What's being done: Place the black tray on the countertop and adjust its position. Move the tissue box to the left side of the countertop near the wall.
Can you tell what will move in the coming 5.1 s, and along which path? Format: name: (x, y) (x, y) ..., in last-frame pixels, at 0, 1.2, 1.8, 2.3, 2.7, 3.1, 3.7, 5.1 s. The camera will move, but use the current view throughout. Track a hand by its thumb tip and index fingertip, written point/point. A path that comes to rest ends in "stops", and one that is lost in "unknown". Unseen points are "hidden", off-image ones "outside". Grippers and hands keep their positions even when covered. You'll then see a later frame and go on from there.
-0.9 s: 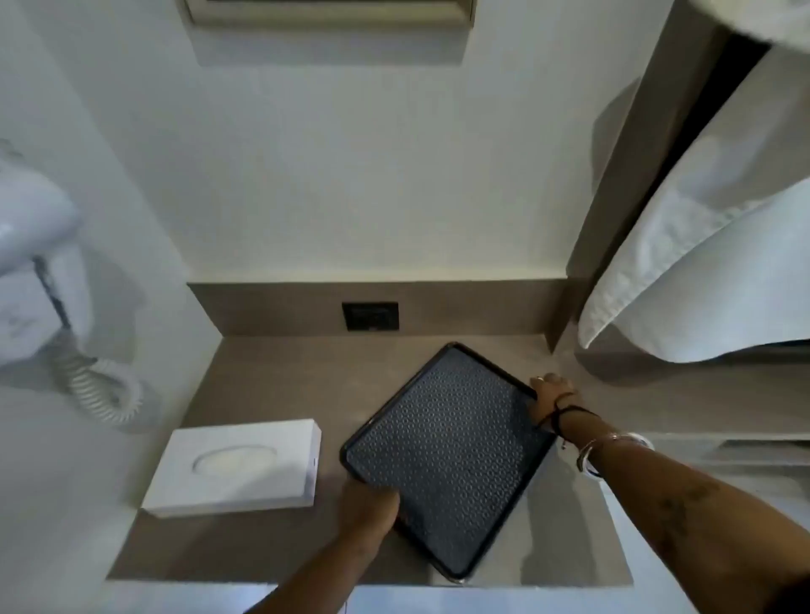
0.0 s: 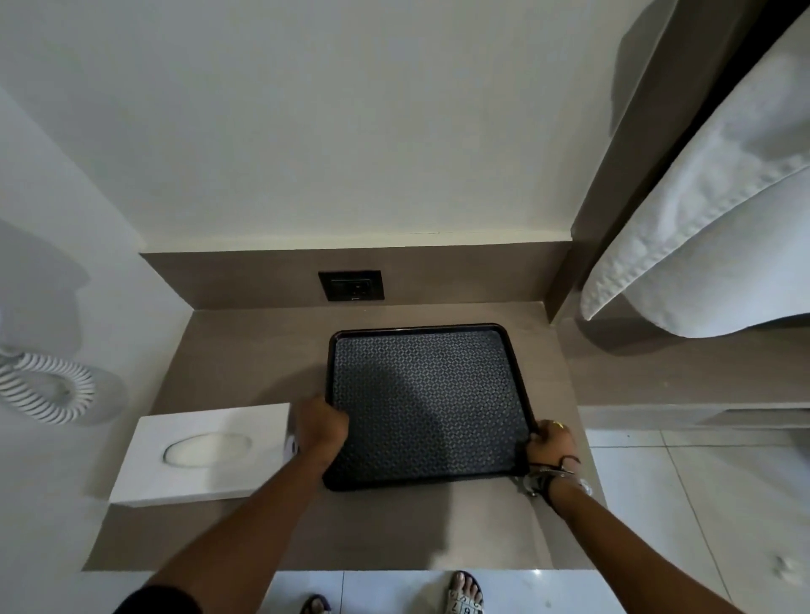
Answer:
black rectangular tray: (428, 405) (418, 380) (412, 365) stops
white tissue box: (208, 453) (208, 453) (208, 453) (208, 453) (214, 452) (204, 440) (184, 383) (179, 353)
left hand: (335, 416)/(341, 421) (391, 479)/(372, 438) (385, 450)/(365, 412) (226, 486)/(229, 400) (203, 510)/(223, 407) (217, 486)/(208, 396) (229, 384)/(154, 366) (223, 387)/(189, 351)
right hand: (536, 444)/(530, 445) (416, 467)/(446, 428) (405, 447)/(433, 405) (312, 523)/(328, 470) (308, 524)/(329, 467) (312, 518)/(329, 464) (318, 516)/(330, 465) (319, 515)/(331, 464)

